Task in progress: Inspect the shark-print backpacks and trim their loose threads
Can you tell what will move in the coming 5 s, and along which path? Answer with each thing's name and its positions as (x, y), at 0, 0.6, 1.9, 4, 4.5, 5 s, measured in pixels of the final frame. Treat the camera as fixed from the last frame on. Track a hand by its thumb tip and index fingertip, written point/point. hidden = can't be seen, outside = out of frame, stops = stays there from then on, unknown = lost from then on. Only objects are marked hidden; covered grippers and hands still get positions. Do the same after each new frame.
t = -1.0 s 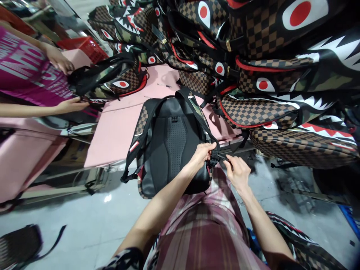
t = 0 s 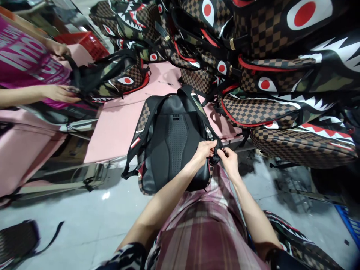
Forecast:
checkered shark-print backpack: (174, 144) (174, 145) (181, 147) (155, 158) (148, 171) (155, 165)
left hand: (219, 143)/(216, 149) (214, 158)/(213, 153) unknown
right hand: (220, 152)/(222, 154) (224, 150)/(223, 152) (216, 166)/(223, 167) unknown

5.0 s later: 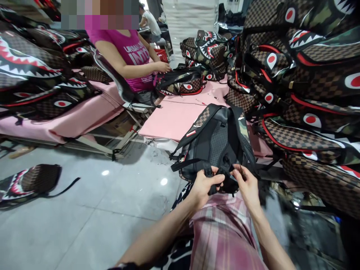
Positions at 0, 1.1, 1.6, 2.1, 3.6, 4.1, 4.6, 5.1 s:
checkered shark-print backpack: (217, 148) (216, 150) (215, 150) (215, 148) (213, 144) (210, 144) (211, 139) (217, 141)
left hand: (225, 176)/(219, 173) (156, 159)/(164, 167) (221, 124)/(224, 122) (211, 134)/(215, 136) unknown
right hand: (233, 170)/(234, 167) (265, 184)/(263, 184) (230, 121)/(227, 121) (230, 142)/(227, 145) (204, 140)/(206, 137) (199, 138)/(200, 139) (232, 174)/(233, 174) (241, 188)/(239, 185)

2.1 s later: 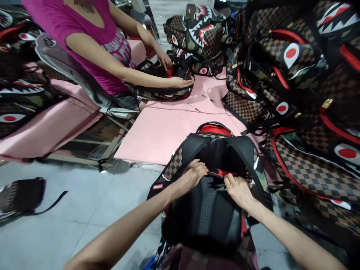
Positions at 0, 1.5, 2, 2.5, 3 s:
checkered shark-print backpack: (209, 191) (207, 187) (203, 184) (204, 183) (212, 186)
right hand: (229, 180)/(226, 182) (195, 182)/(197, 174) (188, 176)/(189, 174) (234, 246)/(234, 237) (246, 265)/(242, 246)

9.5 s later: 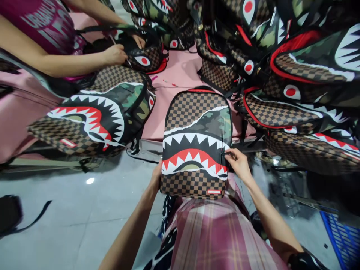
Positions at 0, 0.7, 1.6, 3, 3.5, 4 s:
checkered shark-print backpack: (196, 145) (197, 144) (198, 145) hidden hidden (192, 151)
left hand: (167, 161)/(170, 163) (229, 145)/(226, 133) (210, 135)/(209, 127) unknown
right hand: (227, 156)/(226, 152) (228, 170)/(222, 171) (226, 134)/(218, 128) unknown

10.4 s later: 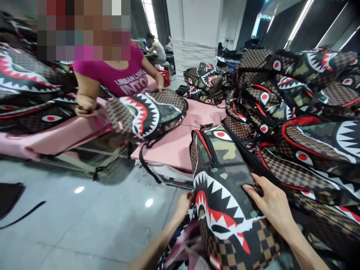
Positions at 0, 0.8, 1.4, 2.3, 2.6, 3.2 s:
checkered shark-print backpack: (228, 199) (225, 201) (222, 189) (220, 184) (222, 188) (216, 205)
left hand: (193, 189)/(194, 192) (205, 143)/(205, 142) (193, 163)/(194, 166) (187, 153)/(189, 154) (192, 166)/(192, 167) (238, 188)/(229, 183)
right hand: (247, 185)/(249, 175) (227, 177)/(229, 177) (255, 172)/(256, 172) (215, 221)/(213, 226) (216, 224)/(214, 229) (265, 205)/(260, 203)

